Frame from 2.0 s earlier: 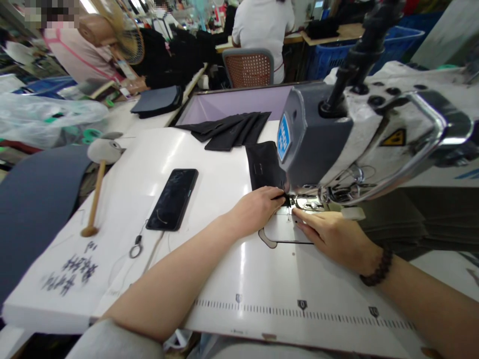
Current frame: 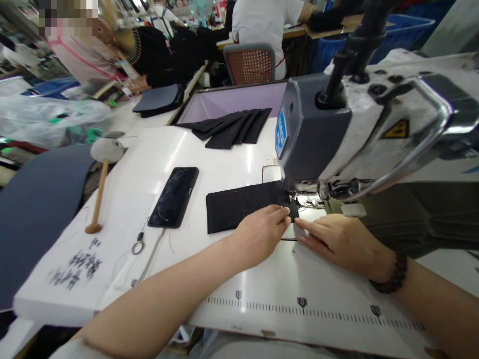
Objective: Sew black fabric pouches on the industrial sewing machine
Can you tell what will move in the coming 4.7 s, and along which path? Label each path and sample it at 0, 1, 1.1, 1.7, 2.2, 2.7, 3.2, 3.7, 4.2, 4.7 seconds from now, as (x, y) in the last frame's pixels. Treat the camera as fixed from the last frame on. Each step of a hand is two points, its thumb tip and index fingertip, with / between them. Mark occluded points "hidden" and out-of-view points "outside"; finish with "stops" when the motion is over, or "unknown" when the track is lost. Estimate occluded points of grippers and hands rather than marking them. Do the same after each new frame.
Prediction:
black fabric pouch: (250, 205) (249, 188) (251, 187) (242, 146) stops
olive fabric pouch with black lining: hidden hidden hidden hidden (417, 205) (409, 202) (419, 257) (285, 291) (277, 260) (258, 259)
left hand: (284, 230)/(290, 220) (283, 209)/(286, 203) (283, 209)/(285, 204) (267, 232)/(278, 222) (266, 275)/(288, 269) (269, 276)/(289, 269) (297, 304)/(321, 288) (238, 317)/(260, 319) (224, 255)/(232, 237) (210, 267)/(221, 249)
right hand: (303, 238)/(298, 227) (301, 231)/(295, 214) (302, 231)/(295, 214) (334, 252)/(324, 243) (380, 225)/(375, 222) (386, 214)/(376, 219) outside outside/(355, 349) (319, 272)/(325, 236) (311, 272)/(296, 256)

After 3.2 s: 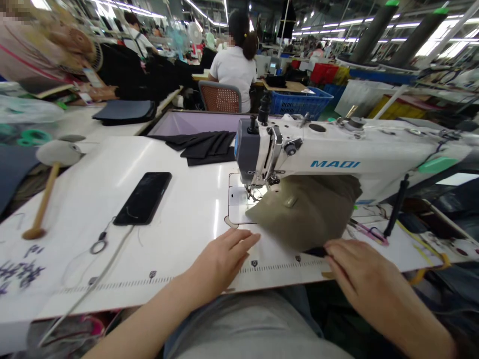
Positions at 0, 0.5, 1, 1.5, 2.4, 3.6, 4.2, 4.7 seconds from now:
olive fabric pouch with black lining: (305, 211) (241, 250) (237, 233) (223, 235) (225, 234) (225, 233) (225, 233) (221, 233)
left hand: (247, 254)/(261, 240) (205, 275)/(222, 274) (195, 237)/(202, 223) (182, 247)/(192, 233) (182, 249)/(189, 235) (181, 247)/(188, 235) (183, 245)/(188, 235) (180, 240)/(188, 232)
right hand: (331, 256)/(323, 260) (300, 334)/(281, 275) (263, 236)/(267, 213) (257, 236)/(250, 231) (250, 233)/(251, 224) (251, 235)/(252, 222) (248, 233)/(251, 222) (250, 229)/(249, 222)

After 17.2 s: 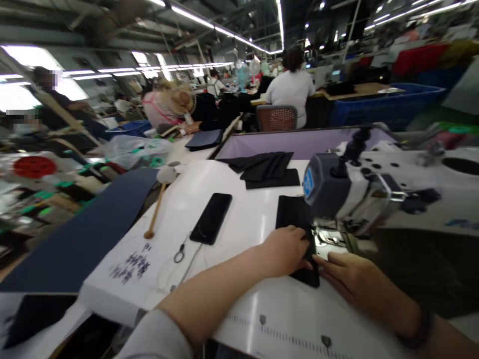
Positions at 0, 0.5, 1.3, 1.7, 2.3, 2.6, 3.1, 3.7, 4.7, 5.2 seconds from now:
olive fabric pouch with black lining: (298, 237) (299, 228) (299, 226) (300, 222) stops
left hand: (314, 267)/(305, 248) (316, 265)/(310, 240) (315, 256)/(311, 232) (316, 255)/(310, 231) (316, 254)/(310, 232) (314, 252)/(309, 229) (312, 262)/(309, 261) (314, 260)/(309, 261) (314, 257)/(313, 257) (315, 258)/(316, 261)
right hand: (325, 270)/(317, 265) (327, 265)/(320, 257) (329, 259)/(319, 251) (330, 255)/(317, 248) (330, 254)/(317, 246) (329, 254)/(318, 245) (331, 274)/(328, 276) (329, 278)/(323, 272) (324, 279)/(318, 267) (325, 281)/(317, 267)

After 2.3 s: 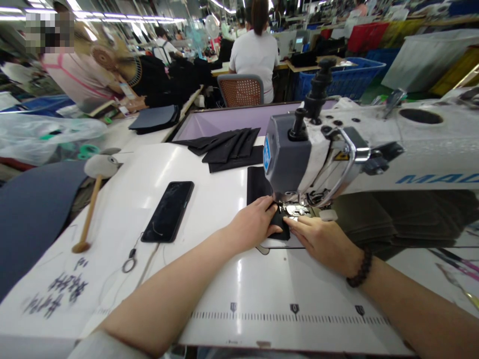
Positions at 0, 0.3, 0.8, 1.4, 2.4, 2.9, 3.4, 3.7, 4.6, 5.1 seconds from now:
olive fabric pouch with black lining: (266, 199) (265, 196) (265, 200) (265, 200) (265, 199) (264, 198) (264, 198) (264, 195) (257, 177) (256, 176)
left hand: (282, 229)/(277, 209) (281, 227)/(276, 206) (278, 239)/(277, 237) (280, 236)/(276, 237) (280, 234)/(280, 232) (282, 234)/(282, 236) (284, 239)/(282, 238) (282, 236)/(282, 237) (277, 217)/(276, 218) (276, 217)/(277, 212)
right hand: (295, 227)/(283, 221) (294, 227)/(284, 220) (296, 247)/(294, 248) (294, 252)/(289, 245) (290, 251)/(285, 241) (291, 253)/(284, 241) (293, 253)/(289, 240) (290, 249)/(289, 239) (289, 234)/(285, 222) (288, 235)/(284, 222)

